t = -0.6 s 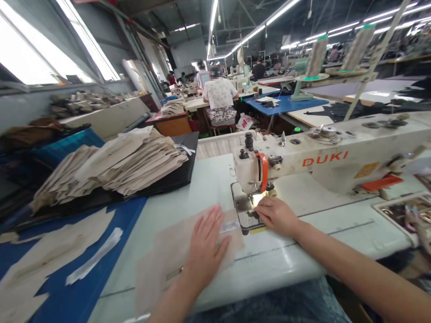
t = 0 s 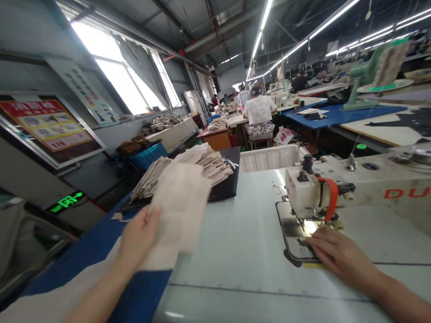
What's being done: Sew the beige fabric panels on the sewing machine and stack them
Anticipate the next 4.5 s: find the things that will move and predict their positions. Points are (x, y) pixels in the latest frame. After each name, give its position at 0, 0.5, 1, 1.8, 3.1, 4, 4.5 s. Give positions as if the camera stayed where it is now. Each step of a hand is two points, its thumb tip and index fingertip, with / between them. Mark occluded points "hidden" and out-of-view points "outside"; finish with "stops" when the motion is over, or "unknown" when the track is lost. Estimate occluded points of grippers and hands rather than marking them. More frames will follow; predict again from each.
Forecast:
beige zippered fabric panel: (175, 214) (179, 162) (186, 158) stops
beige zippered fabric panel: hidden hidden (140, 232) (111, 190) (239, 256) (251, 260) (251, 260)
long beige fabric strip: (121, 218) (121, 218) (121, 218) (127, 233) (132, 224) stops
left hand: (162, 209)/(166, 211) (189, 162)/(186, 160) (151, 231)/(152, 229) (87, 196)/(90, 190) (278, 263)/(274, 240) (170, 246)/(175, 246) (167, 244)/(170, 248)
right hand: (316, 245)/(305, 242) (316, 241)/(303, 239) (314, 250)/(305, 243) (313, 246)/(306, 242) (299, 292)/(287, 275) (310, 284)/(298, 272) (309, 285)/(297, 272)

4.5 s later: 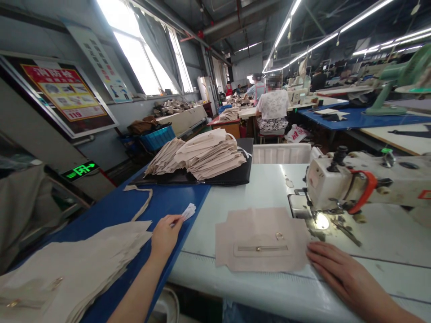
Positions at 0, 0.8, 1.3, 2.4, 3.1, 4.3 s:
beige zippered fabric panel: (261, 240) (253, 233) (252, 232) (255, 231) (254, 234) (261, 225)
small white label: (187, 213) (299, 230) (303, 232) (308, 232) (306, 232) (299, 217)
left hand: (182, 216)/(183, 220) (287, 230)/(291, 236) (288, 230)/(300, 235) (299, 228)/(307, 234) (298, 230)/(308, 236) (314, 231)/(313, 222)
right hand: (318, 268)/(306, 257) (312, 268)/(304, 253) (311, 266)/(305, 251) (314, 258)/(308, 254) (316, 255)/(309, 252) (317, 225)/(316, 226)

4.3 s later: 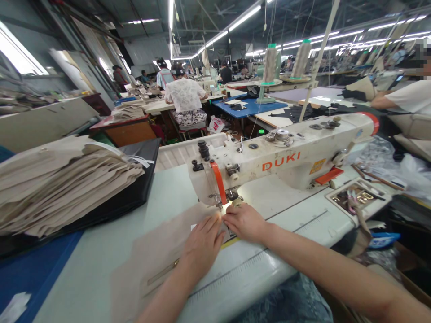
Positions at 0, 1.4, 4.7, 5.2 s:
beige zippered fabric panel: (165, 260) (168, 249) (9, 179) (9, 179)
left hand: (221, 231)/(222, 220) (220, 221)/(221, 210) unknown

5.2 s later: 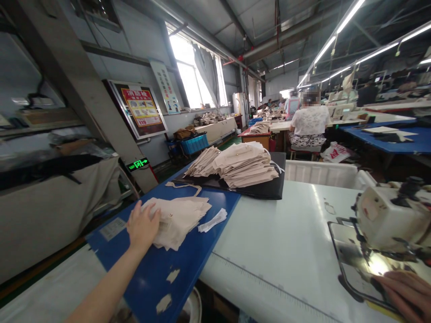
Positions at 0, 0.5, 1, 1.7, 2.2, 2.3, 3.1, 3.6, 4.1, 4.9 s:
beige zippered fabric panel: (172, 217) (169, 219) (161, 213) (152, 186) (286, 265) (286, 270) (300, 265) stops
small white label: hidden hidden hidden hidden hidden hidden hidden (220, 214) (219, 215) (280, 240)
left hand: (159, 209)/(154, 207) (173, 240)/(175, 222) (158, 221)/(160, 223) (173, 189)/(175, 182) (338, 315)/(346, 306) (345, 314)/(350, 303) (266, 237)/(270, 230) (217, 220)/(218, 223) (213, 220)/(214, 222) (273, 247)/(276, 245)

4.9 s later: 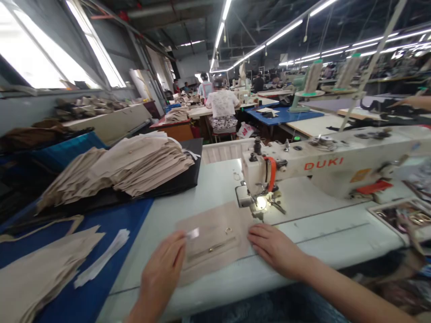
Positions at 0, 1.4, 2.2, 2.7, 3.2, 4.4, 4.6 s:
small white label: (191, 234) (240, 221) stops
left hand: (182, 247)/(188, 242) (246, 223)/(253, 226) (243, 224)/(252, 225) (243, 225)/(252, 222) (244, 223)/(253, 224) (248, 229)/(253, 222) (248, 230)/(252, 221)
right hand: (254, 246)/(246, 241) (258, 252)/(250, 240) (257, 252)/(250, 239) (259, 232)/(255, 231) (259, 233)/(257, 235) (256, 225)/(256, 224) (257, 223)/(256, 223)

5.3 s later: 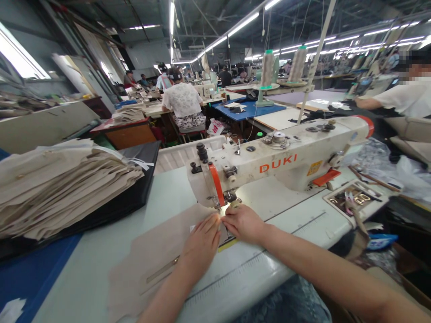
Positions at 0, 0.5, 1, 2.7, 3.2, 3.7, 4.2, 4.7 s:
beige zippered fabric panel: (164, 257) (164, 253) (166, 256) outside outside outside stops
left hand: (217, 231)/(222, 219) (218, 228)/(222, 217) (218, 228)/(223, 217) outside unknown
right hand: (223, 223)/(225, 225) (223, 220)/(225, 223) (223, 221)/(225, 224) (225, 230)/(221, 234) (227, 226)/(222, 234) (227, 235)/(223, 233) (229, 236)/(225, 232) (226, 239)/(223, 235)

